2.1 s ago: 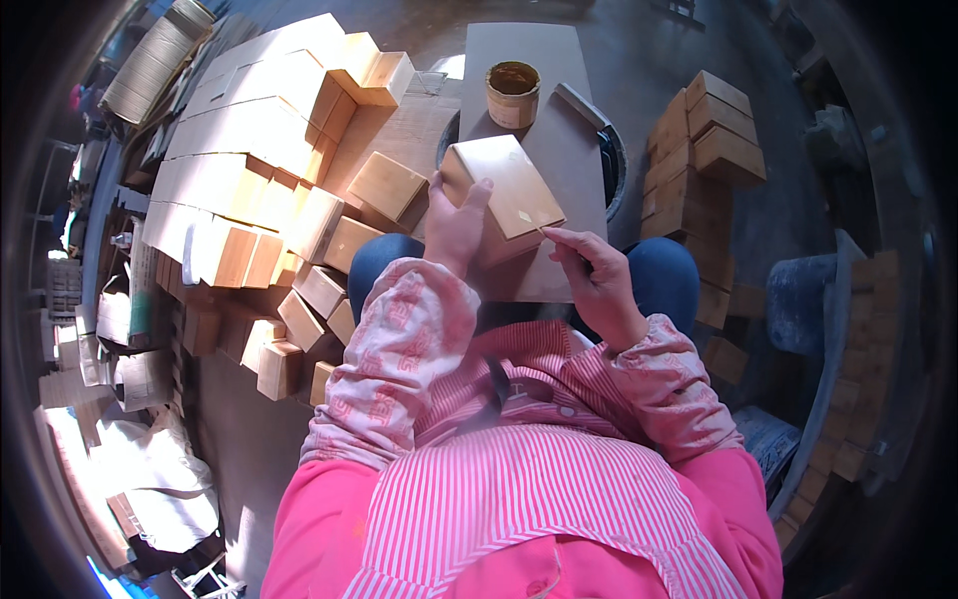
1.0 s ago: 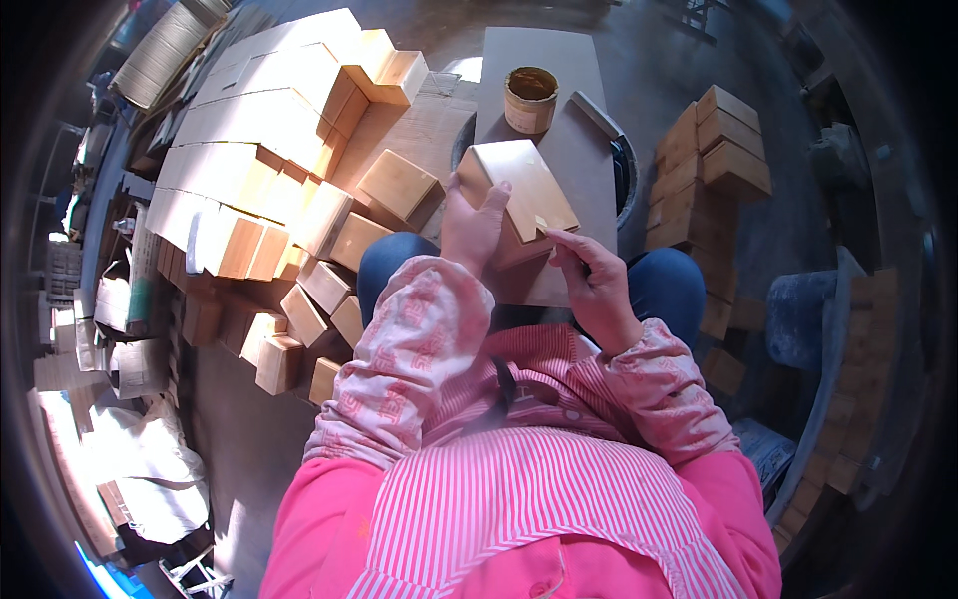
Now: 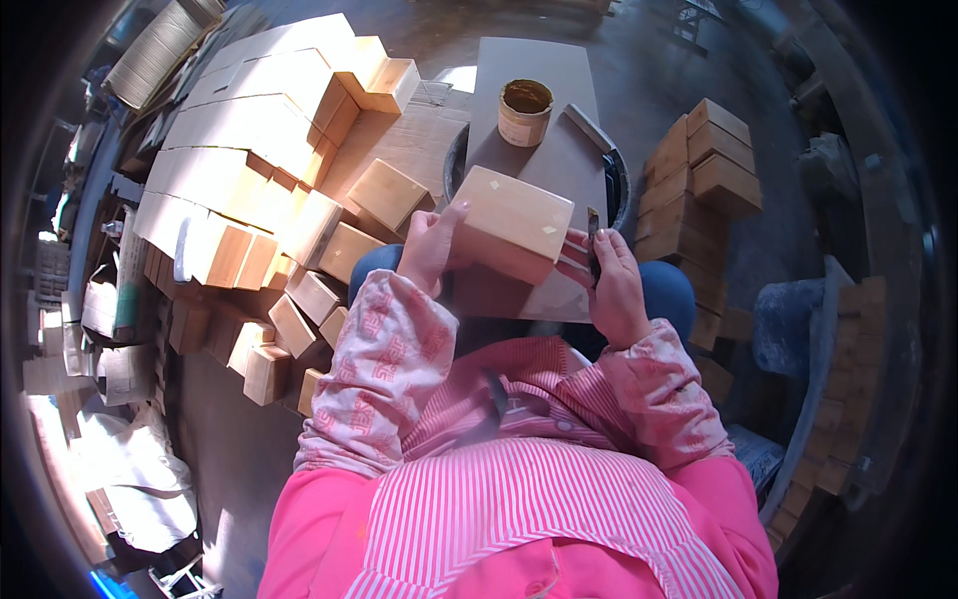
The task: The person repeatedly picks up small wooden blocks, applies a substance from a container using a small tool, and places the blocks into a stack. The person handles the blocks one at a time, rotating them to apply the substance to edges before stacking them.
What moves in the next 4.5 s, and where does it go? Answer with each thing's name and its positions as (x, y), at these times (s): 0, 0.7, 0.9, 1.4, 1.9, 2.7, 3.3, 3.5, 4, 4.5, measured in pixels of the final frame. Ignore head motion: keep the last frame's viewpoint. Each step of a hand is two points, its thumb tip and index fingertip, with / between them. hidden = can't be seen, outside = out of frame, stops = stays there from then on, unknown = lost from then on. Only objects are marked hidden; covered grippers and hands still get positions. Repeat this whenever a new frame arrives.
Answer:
small putty knife: (593, 240) (605, 222) (601, 225) (574, 225) (566, 228) (562, 231) (601, 216) (641, 224) (664, 211) (676, 215)
small wooden block: (509, 223) (512, 232) (510, 221) (528, 220) (531, 224) (525, 218) (511, 222) (440, 198) (224, 427) (264, 406)
left hand: (465, 201)/(452, 215) (484, 248)/(492, 247) (490, 247)/(489, 237) (504, 243)/(478, 240) (507, 243)/(497, 236) (490, 233)/(487, 237) (492, 231)/(492, 230) (419, 219)/(434, 217) (235, 436)/(245, 426) (274, 416)/(290, 408)
right hand: (600, 232)/(581, 236) (615, 212)/(600, 218) (607, 224)/(596, 230) (582, 240)/(574, 220) (577, 244)/(570, 224) (580, 245)/(567, 227) (616, 236)/(603, 215) (646, 236)/(638, 216) (665, 223)/(661, 205) (674, 227)/(670, 209)

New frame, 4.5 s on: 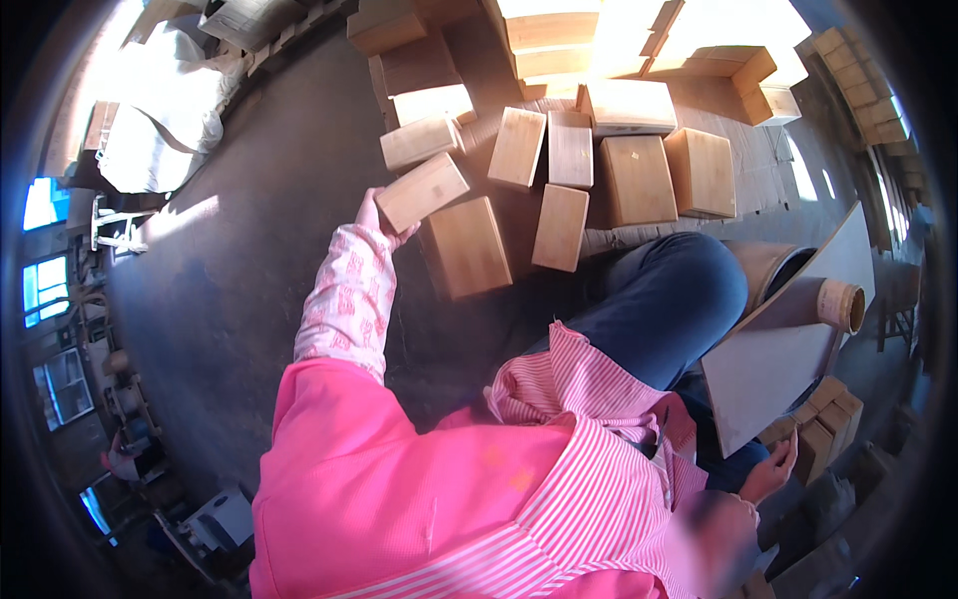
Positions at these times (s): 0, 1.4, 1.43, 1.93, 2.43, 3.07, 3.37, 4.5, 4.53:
large wooden block: (469, 247) (469, 247) (469, 247) (467, 243) (480, 235) (513, 205) (582, 198) (475, 268) (478, 265)
left hand: (384, 185)/(407, 194) (469, 292)/(464, 286) (466, 289)/(463, 286) (458, 260)/(468, 266) (465, 253)/(474, 255) (483, 221)/(485, 224) (534, 205)/(529, 198) (442, 284)/(454, 279) (448, 281)/(459, 278)

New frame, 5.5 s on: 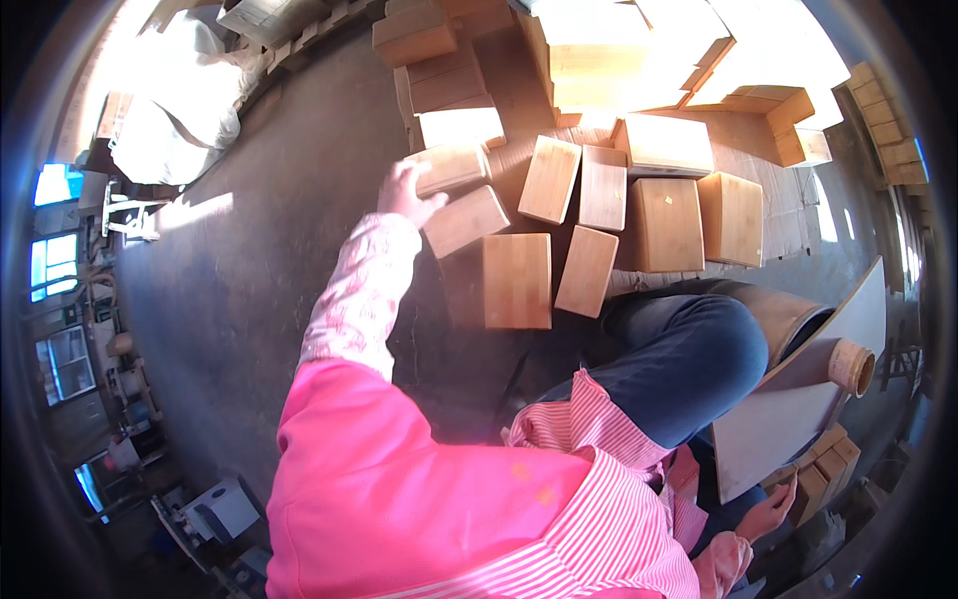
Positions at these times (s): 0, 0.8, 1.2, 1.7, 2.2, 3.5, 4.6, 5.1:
small putty knife: (792, 484) (793, 477) (791, 480) (783, 488) (778, 494) (789, 392) (793, 403) (789, 397)
small wooden block: (448, 168) (399, 172) (435, 165) (658, 180) (760, 188) (841, 389) (846, 405) (845, 405)
left hand: (444, 212)/(427, 165) (388, 195)/(367, 172) (416, 175)/(409, 163) (596, 166)/(573, 157) (711, 167)/(665, 143) (806, 348)/(772, 286) (815, 358)/(778, 312) (814, 358)/(777, 310)
right hand: (785, 488)/(794, 477) (784, 481)/(793, 471) (782, 486)/(792, 476) (775, 493)/(786, 481) (770, 498)/(780, 486) (774, 405)/(798, 395) (777, 415)/(802, 407) (773, 414)/(797, 403)

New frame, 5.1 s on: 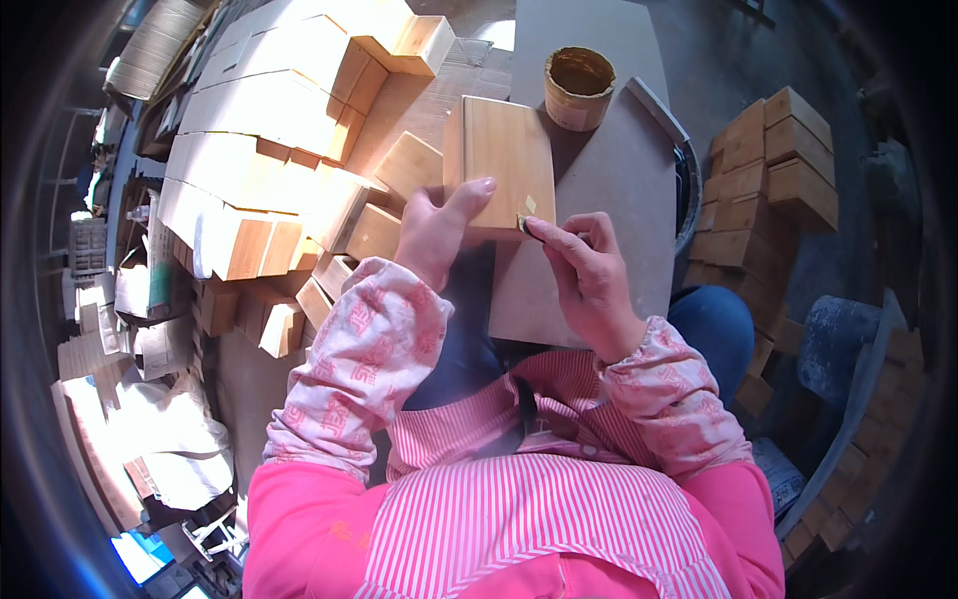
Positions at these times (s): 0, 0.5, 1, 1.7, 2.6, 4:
small putty knife: (528, 226) (527, 219) (528, 217) (555, 209) (628, 198) (635, 209)
small wooden block: (500, 166) (500, 165) (501, 165) (500, 165) (281, 393) (299, 359)
left hand: (486, 178)/(457, 193) (485, 178)/(458, 194) (488, 179)/(459, 194) (481, 178)/(461, 193) (308, 407)/(277, 402) (304, 326)/(282, 323)
right hand: (554, 249)/(533, 221) (553, 245)/(533, 217) (560, 247)/(535, 217) (579, 231)/(559, 204) (636, 207)/(628, 203) (643, 220)/(636, 226)

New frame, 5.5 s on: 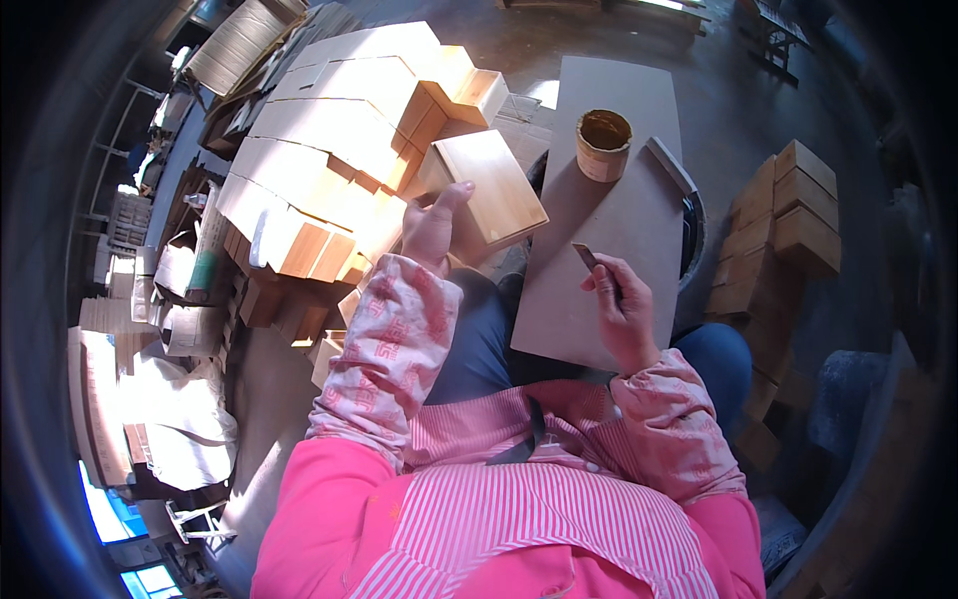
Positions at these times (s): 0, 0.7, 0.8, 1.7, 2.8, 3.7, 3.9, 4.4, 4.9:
small putty knife: (588, 261) (563, 255) (556, 253) (550, 261) (541, 253) (541, 255) (545, 254) (622, 247) (641, 240)
small wooden block: (479, 192) (516, 208) (516, 207) (519, 205) (519, 206) (520, 207) (521, 208) (528, 211) (294, 309)
left hand: (464, 184)/(457, 189) (491, 197)/(488, 206) (491, 198)/(490, 206) (502, 202)/(487, 209) (505, 202)/(484, 209) (505, 203)/(486, 210) (506, 203)/(487, 210) (502, 202)/(503, 210) (312, 310)/(311, 283)
right hand: (597, 270)/(588, 261) (576, 272)/(566, 250) (570, 272)/(560, 249) (563, 265)/(554, 263) (567, 278)/(548, 254) (566, 278)/(547, 256) (569, 274)/(550, 250) (616, 257)/(610, 229) (646, 249)/(639, 232)

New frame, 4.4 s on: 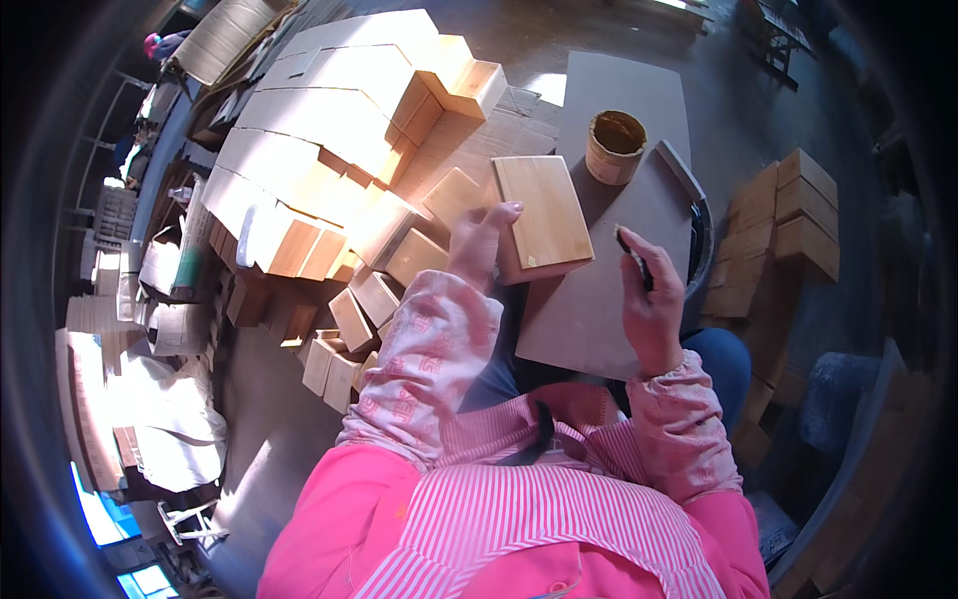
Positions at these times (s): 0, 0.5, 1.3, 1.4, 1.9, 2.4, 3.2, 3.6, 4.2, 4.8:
small putty knife: (632, 255) (647, 245) (669, 254) (671, 253) (675, 259) (669, 256) (625, 259) (631, 255) (656, 193) (630, 134)
small wooden block: (539, 216) (283, 321) (300, 346) stops
small wooden block: hidden (303, 318) (303, 318) (303, 318) (306, 313) (297, 311) (388, 233) (544, 257) (559, 260) (570, 262)
left hand: (508, 203)/(506, 210) (305, 315)/(302, 285) (321, 364)/(308, 341) (318, 353)/(313, 337) (305, 336)/(304, 332) (302, 326)/(289, 326) (341, 218)/(363, 226) (529, 220)/(536, 243) (541, 216)/(548, 244) (550, 216)/(564, 244)
right hand: (625, 265)/(621, 236) (651, 254)/(644, 236) (676, 259)/(666, 252) (677, 260)/(668, 253) (679, 266)/(671, 256) (674, 265)/(666, 251) (632, 265)/(622, 257) (637, 262)/(623, 258) (663, 205)/(659, 203) (632, 140)/(640, 144)

